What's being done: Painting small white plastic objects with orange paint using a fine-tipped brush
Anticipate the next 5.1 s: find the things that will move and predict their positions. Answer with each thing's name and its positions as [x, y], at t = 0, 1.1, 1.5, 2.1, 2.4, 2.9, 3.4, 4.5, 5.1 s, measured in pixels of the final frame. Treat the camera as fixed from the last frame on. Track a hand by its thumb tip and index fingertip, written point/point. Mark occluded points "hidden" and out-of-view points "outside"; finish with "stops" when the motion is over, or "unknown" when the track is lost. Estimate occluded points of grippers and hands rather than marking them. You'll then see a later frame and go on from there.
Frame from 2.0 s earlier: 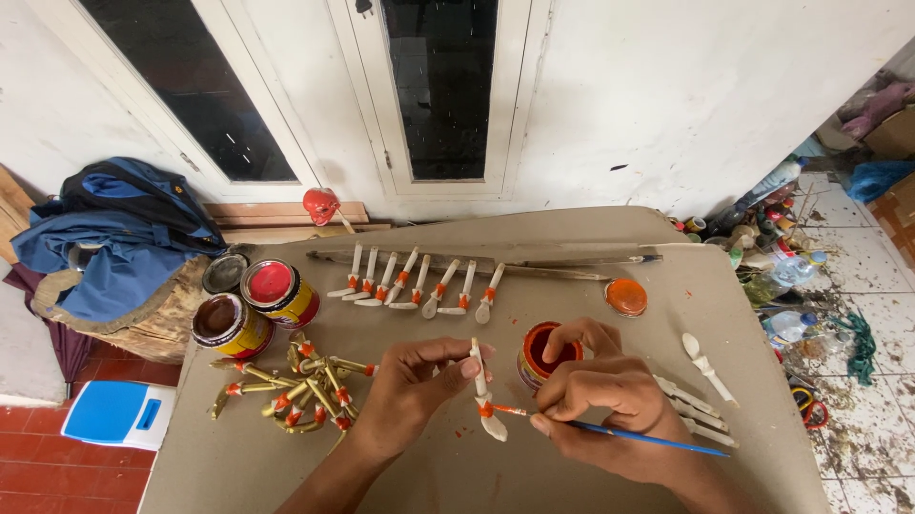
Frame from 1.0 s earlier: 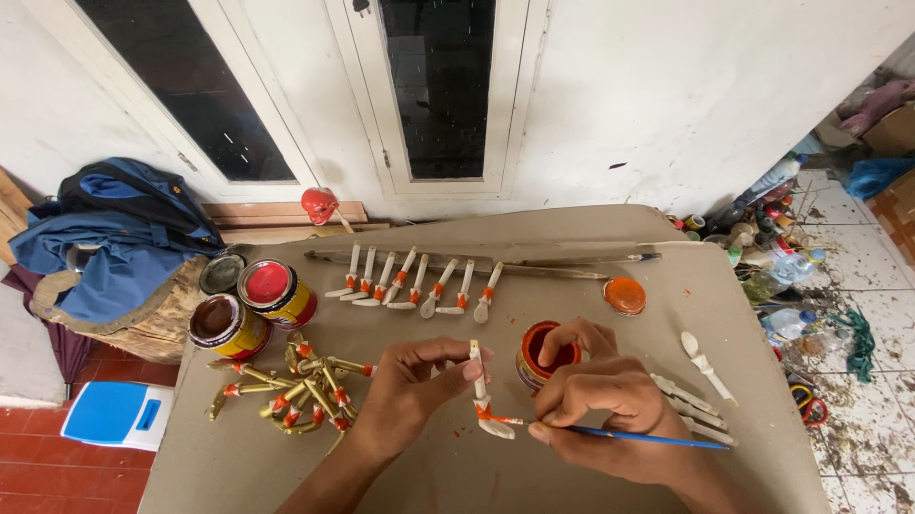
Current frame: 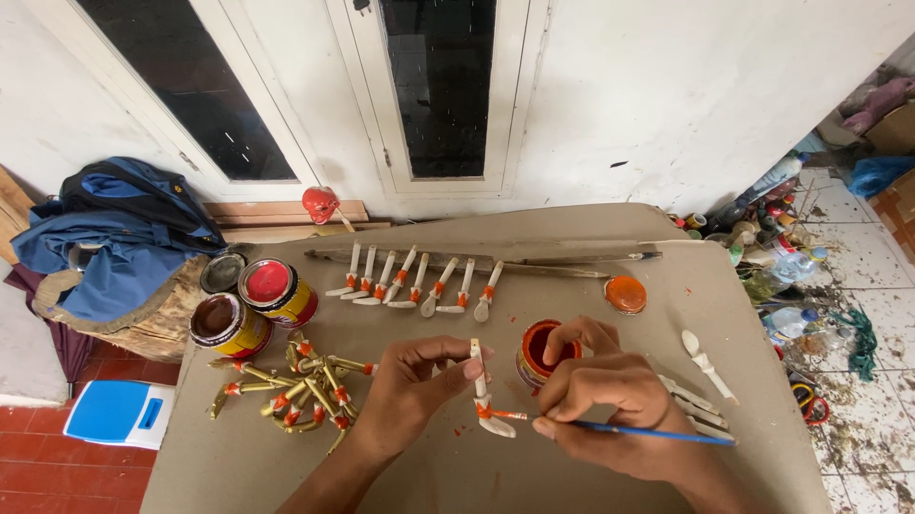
blue fine-tipped paintbrush: [612, 428] [604, 414] [601, 415] [602, 410] [603, 410] [600, 415] [603, 418] [610, 431] [612, 437]
right hand: [530, 422]/[573, 428] [542, 419]/[558, 416] [543, 419]/[556, 418] [541, 417]/[567, 414] [542, 415]/[570, 413] [539, 421]/[560, 414] [542, 422]/[566, 418] [541, 416]/[579, 422] [540, 419]/[583, 427]

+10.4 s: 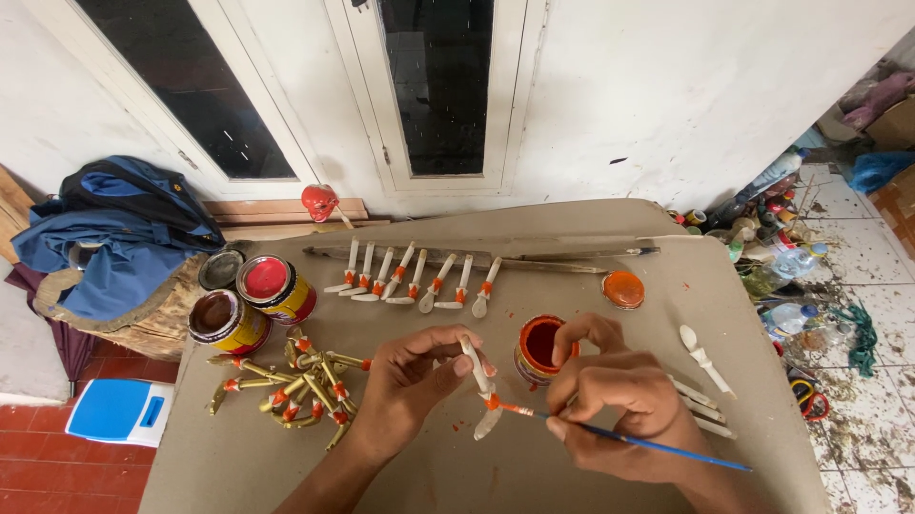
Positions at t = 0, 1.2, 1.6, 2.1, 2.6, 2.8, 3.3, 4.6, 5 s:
small white puppet arm with orange band: [483, 387] [482, 387] [483, 387] [474, 389] [465, 369] [465, 368] [464, 368] [467, 375] [467, 377]
blue fine-tipped paintbrush: [620, 437] [616, 436] [620, 437] [662, 350] [614, 331] [588, 332] [580, 329] [644, 303] [652, 303]
left hand: [471, 364]/[482, 347] [470, 363]/[480, 346] [469, 365]/[477, 348] [478, 366]/[479, 361] [470, 351]/[459, 357] [470, 352]/[460, 356] [472, 353]/[455, 361] stops
right hand: [542, 419]/[589, 428] [540, 414]/[588, 427] [543, 415]/[592, 425] [600, 358]/[606, 345] [579, 346]/[578, 345] [557, 340]/[560, 340] [551, 339]/[558, 338] [601, 310]/[591, 311] [611, 309]/[602, 311]

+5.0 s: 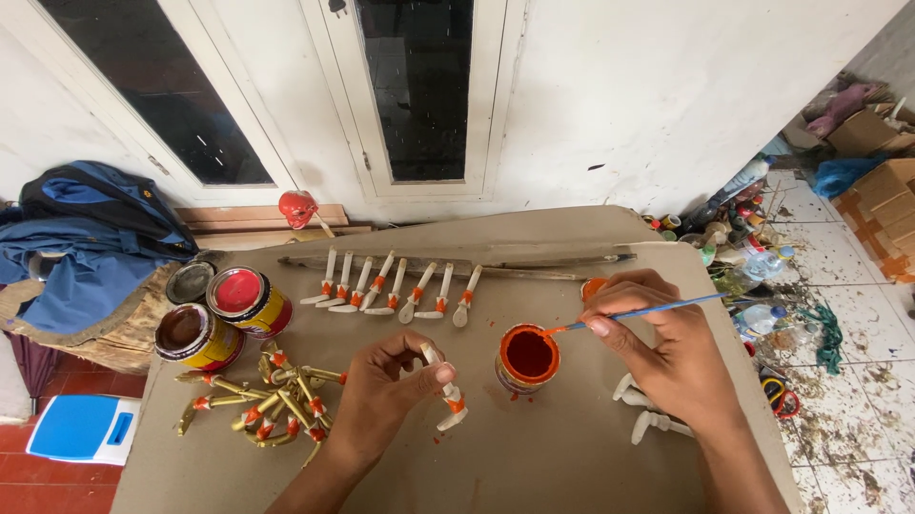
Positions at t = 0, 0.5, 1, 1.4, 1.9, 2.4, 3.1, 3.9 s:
blue fine-tipped paintbrush: [632, 313] [604, 401] [583, 408] [582, 410] [581, 411] [582, 407] [581, 406] [589, 412]
right hand: [592, 319]/[583, 320] [539, 414]/[568, 402] [520, 424]/[548, 413] [519, 423]/[547, 415] [518, 422]/[548, 417] [521, 419]/[544, 414] [518, 417]/[545, 412] [524, 423]/[557, 419]

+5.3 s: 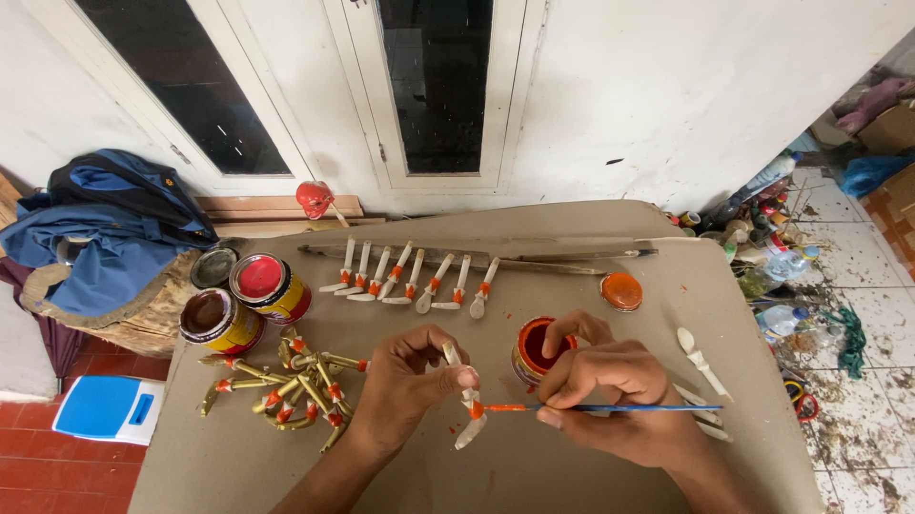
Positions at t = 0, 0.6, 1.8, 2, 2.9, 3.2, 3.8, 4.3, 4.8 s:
blue fine-tipped paintbrush: [602, 408] [590, 415] [598, 414] [594, 417] [596, 420] [593, 421] [590, 425] [588, 428] [597, 423]
right hand: [536, 415]/[569, 413] [527, 430]/[548, 423] [541, 429]/[553, 423] [528, 430]/[545, 426] [524, 427]/[545, 423] [523, 429]/[542, 429] [519, 429]/[538, 428] [517, 430]/[537, 429] [523, 425]/[541, 427]

